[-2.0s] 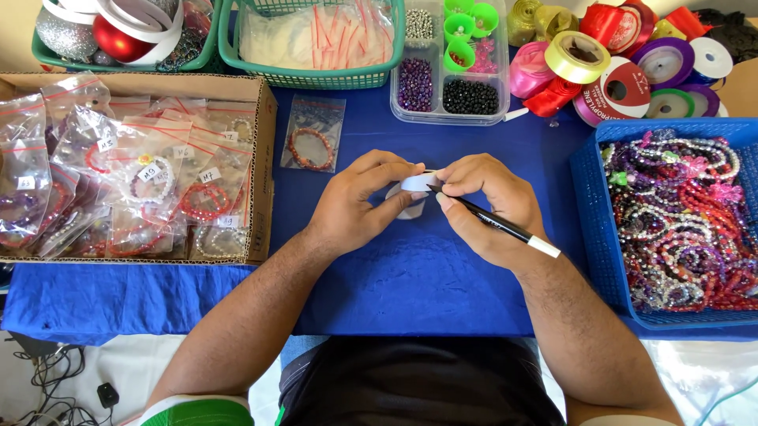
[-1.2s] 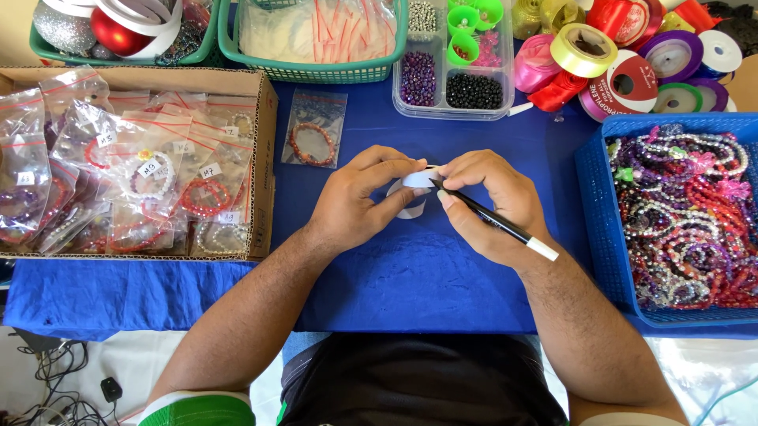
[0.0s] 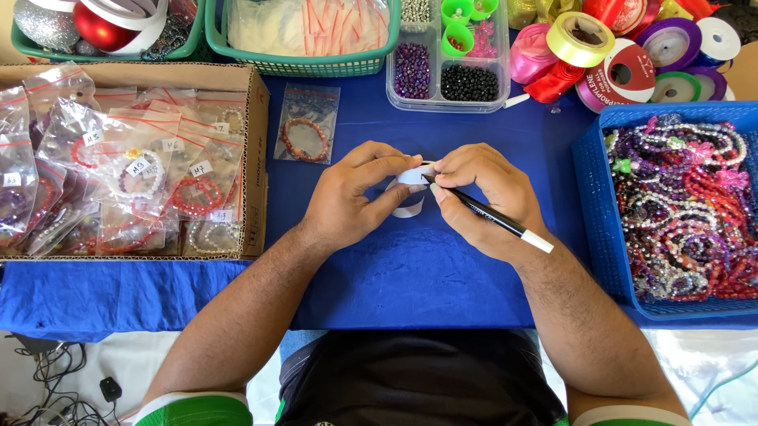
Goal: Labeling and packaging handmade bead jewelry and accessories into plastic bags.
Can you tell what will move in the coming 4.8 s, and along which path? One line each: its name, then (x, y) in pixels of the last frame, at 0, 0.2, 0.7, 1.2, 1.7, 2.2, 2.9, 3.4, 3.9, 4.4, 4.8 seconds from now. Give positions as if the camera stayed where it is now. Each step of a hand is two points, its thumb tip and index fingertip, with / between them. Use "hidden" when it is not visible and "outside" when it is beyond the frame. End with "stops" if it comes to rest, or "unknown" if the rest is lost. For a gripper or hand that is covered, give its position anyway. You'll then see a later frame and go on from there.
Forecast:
black marker pen with white end: (488, 214) (491, 216) (508, 207) (502, 207) (505, 208) (512, 208) (495, 130) (519, 128) stops
white label tape roll: (412, 183) (415, 183) (412, 177) (413, 178) (413, 179) (414, 178) (409, 163) (411, 161) (407, 161) (408, 161) (397, 147)
small white M10 sticker: hidden hidden (421, 171) (423, 174) (424, 174) (423, 172) (415, 159) (418, 163) (423, 163) (417, 164) (455, 130)
left hand: (406, 193)/(417, 161) (406, 193)/(417, 160) (406, 188)/(415, 156) (408, 191)/(415, 160) (410, 191)/(415, 161) (407, 189)/(414, 158) (405, 178)/(404, 152) (398, 179)/(401, 158) (404, 182)/(403, 160) (403, 178)/(405, 148) (401, 164)/(393, 141)
right hand: (435, 190)/(446, 184) (439, 192)/(449, 186) (454, 187)/(459, 181) (447, 188)/(453, 179) (451, 186)/(456, 180) (453, 185)/(462, 176) (510, 145)/(535, 100) (413, 180)/(431, 148) (417, 175)/(433, 151) (425, 170)/(434, 161) (451, 152)/(469, 138)

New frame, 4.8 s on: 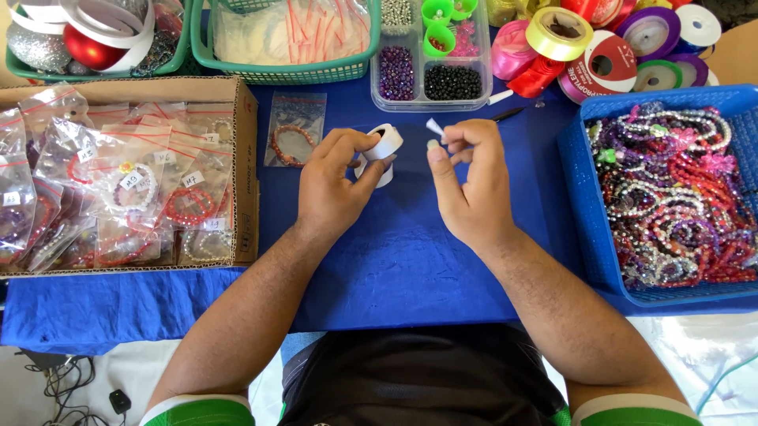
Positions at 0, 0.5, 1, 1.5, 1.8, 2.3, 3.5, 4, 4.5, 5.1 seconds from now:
white label tape roll: (380, 147) (399, 155) (405, 143) stops
small white M10 sticker: (435, 127) (423, 114) (424, 113) (431, 109) (426, 114) (393, 180) (404, 176) (328, 172) (237, 179) (119, 188)
bagged red bead bracelet: (295, 130) (295, 130) (295, 130) (297, 117) (324, 123) (394, 161) (403, 166) (322, 153) (125, 184) (125, 184)
left hand: (385, 163)/(376, 141) (398, 176)/(404, 152) (401, 173)/(400, 139) (334, 145)/(308, 120) (331, 138)/(321, 142) (382, 166)/(385, 159) (390, 175)/(389, 159) (313, 173)/(298, 139) (134, 198)/(28, 154) (387, 186)/(375, 155)
right hand: (432, 149)/(448, 134) (425, 170)/(435, 123) (429, 169)/(434, 123) (432, 160)/(441, 117) (425, 158)/(437, 125) (404, 180)/(410, 175) (414, 171)/(441, 129) (415, 171)/(443, 131) (411, 174)/(430, 140) (411, 174)/(419, 157)

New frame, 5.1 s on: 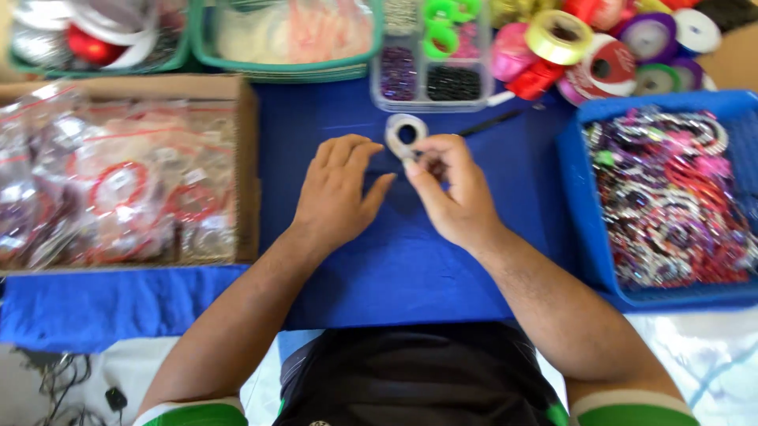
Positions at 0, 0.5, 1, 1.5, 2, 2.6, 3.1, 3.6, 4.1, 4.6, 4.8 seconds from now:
silver bead bracelets with pink flowers: (699, 142) (699, 142) (664, 129) (699, 100) (710, 118) (601, 136) (421, 196) (386, 190) (407, 193) (406, 188) (400, 181)
left hand: (388, 180)/(376, 149) (383, 185)/(380, 164) (381, 182)/(378, 166) (379, 181)/(376, 165) (379, 182)/(376, 165) (398, 206)/(390, 175) (394, 209)/(406, 202) (365, 167)/(373, 185) (408, 229)/(393, 194) (396, 208)/(390, 191) (394, 191)/(393, 180)
right hand: (412, 168)/(419, 151) (546, 169)/(561, 146) (673, 141)/(681, 130) outside outside (722, 103)/(731, 103) (460, 150)/(466, 154) (430, 200)/(434, 198) (428, 164)/(432, 167) (428, 155)/(427, 173) (419, 164)/(422, 171)

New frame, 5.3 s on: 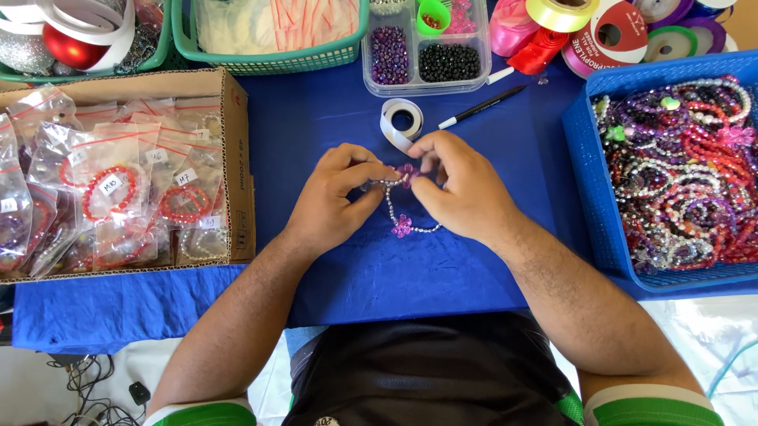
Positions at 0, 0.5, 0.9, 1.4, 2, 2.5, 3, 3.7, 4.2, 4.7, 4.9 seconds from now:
silver bead bracelets with pink flowers: (406, 201) (394, 204) (391, 212) (386, 209) (385, 202) (386, 203) (390, 198) (392, 196) (392, 197) (395, 200) (397, 207)
left hand: (380, 190)/(392, 176) (369, 181)/(385, 163) (388, 193)/(386, 165) (378, 192)/(378, 164) (369, 203)/(364, 176) (375, 193)/(367, 178) (374, 180)/(366, 163) (378, 205)/(371, 196) (374, 211)/(372, 200) (390, 225)/(386, 208) (383, 196)/(381, 174)
right hand: (415, 183)/(415, 159) (404, 195)/(395, 170) (409, 177)/(408, 162) (409, 230)/(414, 193) (419, 198)/(420, 187) (419, 213)/(420, 199) (410, 207)/(410, 175) (422, 201)/(423, 191) (419, 212)/(420, 207) (428, 198)/(427, 198) (430, 191)/(423, 192)

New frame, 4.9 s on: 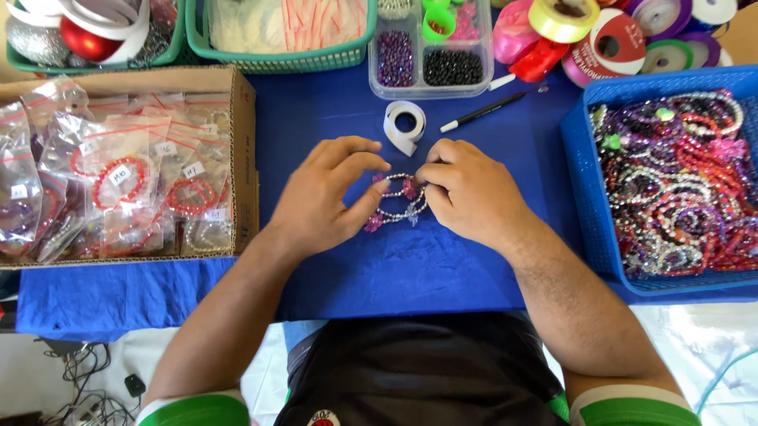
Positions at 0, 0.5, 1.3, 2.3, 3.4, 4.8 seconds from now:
silver bead bracelets with pink flowers: (397, 201) (395, 203) (395, 203) (395, 203) (402, 201) (412, 170)
empty clear zip bag: hidden hidden (319, 28) (378, 201) (300, 194) (350, 185)
left hand: (383, 190)/(381, 168) (287, 31)/(267, 3) outside (379, 181)/(380, 168) (407, 211)/(400, 163) (374, 215)/(344, 157)
right hand: (429, 187)/(423, 187) (432, 179)/(424, 173) (427, 160)/(430, 137) (412, 163)/(413, 183) (417, 188)/(417, 178) (413, 180)/(399, 149)

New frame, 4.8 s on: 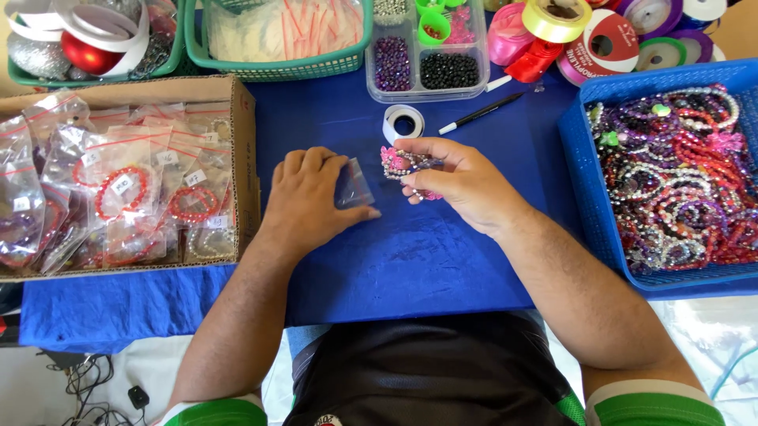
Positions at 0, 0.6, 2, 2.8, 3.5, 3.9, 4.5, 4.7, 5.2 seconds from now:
silver bead bracelets with pink flowers: (410, 170) (407, 176) (404, 178) (403, 179) (405, 181) (407, 180) (415, 202) (418, 197) (416, 186)
empty clear zip bag: (349, 187) (356, 184) (366, 218) (362, 218) (367, 220) (364, 228) stops
left hand: (373, 216)/(342, 159) (380, 207)/(352, 162) (379, 199)/(385, 192) (375, 195)/(375, 177) (376, 194)/(378, 178) (383, 205)/(372, 201) (376, 224)/(380, 212) (373, 209)/(385, 209) (376, 204)/(391, 201)
right hand: (411, 180)/(396, 150) (412, 182)/(396, 157) (409, 183)/(391, 159) (412, 180)/(395, 158) (406, 188)/(388, 170) (409, 180)/(392, 162) (417, 194)/(392, 185) (425, 186)/(399, 174) (422, 179)/(400, 164)

